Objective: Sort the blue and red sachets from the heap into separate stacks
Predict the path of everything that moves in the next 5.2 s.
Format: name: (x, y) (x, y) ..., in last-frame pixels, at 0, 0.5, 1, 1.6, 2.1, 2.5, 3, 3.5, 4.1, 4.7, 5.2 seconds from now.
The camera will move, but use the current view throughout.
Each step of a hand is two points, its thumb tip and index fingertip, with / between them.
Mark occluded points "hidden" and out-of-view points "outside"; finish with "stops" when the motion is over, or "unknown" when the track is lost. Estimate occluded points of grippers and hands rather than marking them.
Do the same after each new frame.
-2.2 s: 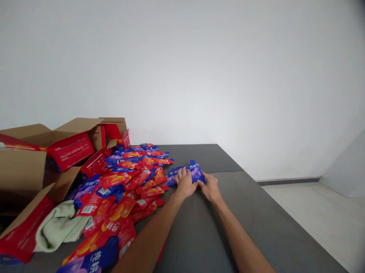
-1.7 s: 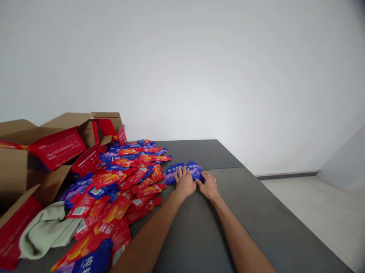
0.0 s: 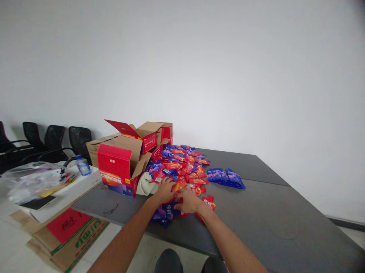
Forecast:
blue sachet: (162, 214) (168, 208) (187, 190) (203, 179) (204, 173) (205, 175) (206, 176) (206, 180) (201, 178) (207, 178) (204, 193)
left hand: (175, 191)/(177, 185) (177, 188)/(179, 188) (191, 180)/(191, 183) (209, 178)/(207, 177) (206, 168)/(205, 170) (210, 175)/(209, 176) (211, 177)/(210, 177) (209, 174)/(208, 179) (202, 173)/(203, 176) (208, 173)/(208, 172) (210, 177)/(206, 181)
right hand: (175, 209)/(176, 204) (180, 205)/(178, 200) (195, 177)/(197, 179) (209, 170)/(209, 174) (207, 175)/(208, 179) (208, 176)/(209, 182) (211, 175)/(214, 183) (210, 175)/(212, 183) (208, 178)/(208, 175) (213, 174)/(212, 175) (211, 177)/(212, 182)

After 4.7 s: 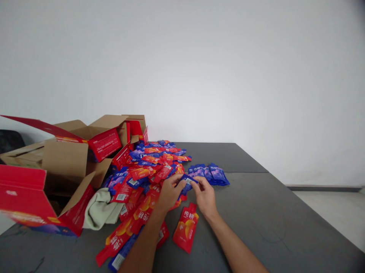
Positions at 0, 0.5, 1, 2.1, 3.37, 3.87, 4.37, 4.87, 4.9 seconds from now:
blue sachet: (187, 183) (184, 203) (189, 183) (187, 206) (190, 186) (190, 174) (207, 170) stops
left hand: (185, 182)/(186, 179) (188, 185)/(184, 190) (184, 181)/(181, 181) (189, 182)/(186, 190) (188, 189)/(191, 186) (191, 175)/(191, 174) (205, 170)/(202, 164) (210, 174)/(213, 172) (210, 174)/(212, 172)
right hand: (193, 181)/(192, 180) (190, 185)/(191, 190) (199, 183)/(199, 183) (192, 181)/(193, 191) (198, 179)/(194, 185) (195, 186)/(194, 175) (218, 179)/(216, 171) (216, 182)/(215, 172) (216, 182)/(215, 172)

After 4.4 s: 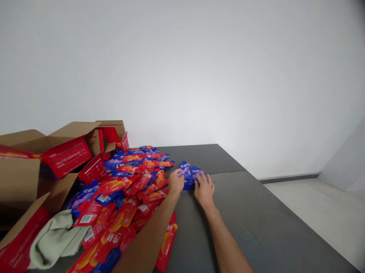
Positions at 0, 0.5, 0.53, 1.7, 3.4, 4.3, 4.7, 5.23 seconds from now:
blue sachet: (108, 262) (108, 262) (108, 262) (108, 262) (117, 235) (152, 189) (162, 182) (162, 180)
red sachet with barcode: hidden hidden hidden hidden (120, 262) (128, 248) stops
left hand: (185, 175)/(182, 169) (190, 178)/(192, 177) (190, 179)/(192, 177) (169, 195)/(171, 184) (98, 238)/(109, 241) (141, 199)/(142, 198) (157, 196)/(156, 192) (161, 190)/(156, 190)
right hand: (197, 183)/(195, 175) (196, 186)/(195, 175) (195, 186)/(195, 175) (181, 190)/(178, 181) (107, 244)/(105, 250) (150, 195)/(152, 195) (162, 184)/(166, 191) (162, 190)/(165, 198)

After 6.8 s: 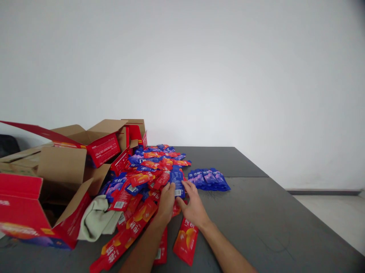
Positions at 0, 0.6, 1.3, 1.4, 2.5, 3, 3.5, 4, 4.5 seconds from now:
blue sachet: (177, 183) (182, 182) (202, 176) (203, 177) (198, 177) hidden hidden hidden hidden
blue sachet: hidden hidden hidden hidden hidden (143, 185) (141, 186) (144, 185) (163, 185)
left hand: (176, 182)/(179, 183) (187, 185)/(187, 186) (202, 174)/(199, 169) (202, 175)/(201, 172) (189, 180)/(188, 174) (156, 188)/(157, 183) (137, 191)/(139, 180) (141, 185)/(144, 181) (163, 189)/(160, 187)
right hand: (180, 198)/(182, 181) (185, 195)/(181, 189) (209, 185)/(208, 176) (209, 185)/(209, 177) (197, 186)/(195, 177) (171, 190)/(167, 182) (167, 194)/(162, 188) (166, 192)/(161, 188) (167, 191)/(168, 185)

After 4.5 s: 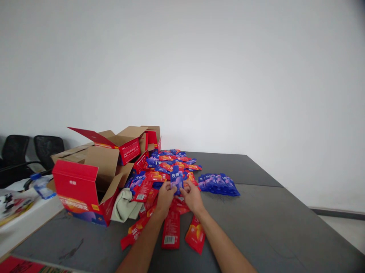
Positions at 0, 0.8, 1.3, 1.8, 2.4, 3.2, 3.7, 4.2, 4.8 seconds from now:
blue sachet: (177, 183) (211, 177) (222, 177) (223, 179) (221, 177) hidden hidden hidden hidden
blue sachet: hidden hidden hidden hidden hidden hidden (173, 171) (179, 176) (186, 182)
left hand: (177, 186)/(175, 185) (210, 185)/(209, 182) (224, 182)/(219, 177) (228, 186)/(222, 180) (208, 183)/(206, 179) (182, 180)/(183, 180) (177, 175)/(177, 175) unknown
right hand: (181, 188)/(181, 183) (217, 187)/(215, 179) (230, 185)/(228, 179) (233, 189)/(230, 182) (217, 184)/(214, 178) (190, 187)/(186, 183) (188, 185)/(184, 182) unknown

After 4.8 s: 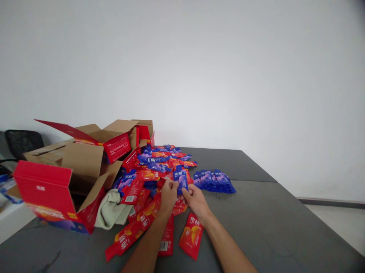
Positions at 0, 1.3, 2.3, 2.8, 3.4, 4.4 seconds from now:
blue sachet: (181, 182) (185, 185) (215, 178) (212, 178) (210, 177) (210, 171)
left hand: (178, 181)/(176, 186) (181, 184)/(180, 190) (209, 175)/(210, 174) (214, 180)/(210, 175) (213, 191)/(213, 176) (214, 183)/(215, 171)
right hand: (183, 187)/(184, 192) (189, 185)/(189, 195) (221, 185)/(222, 177) (220, 186)/(221, 179) (220, 192)/(220, 178) (221, 182)/(220, 172)

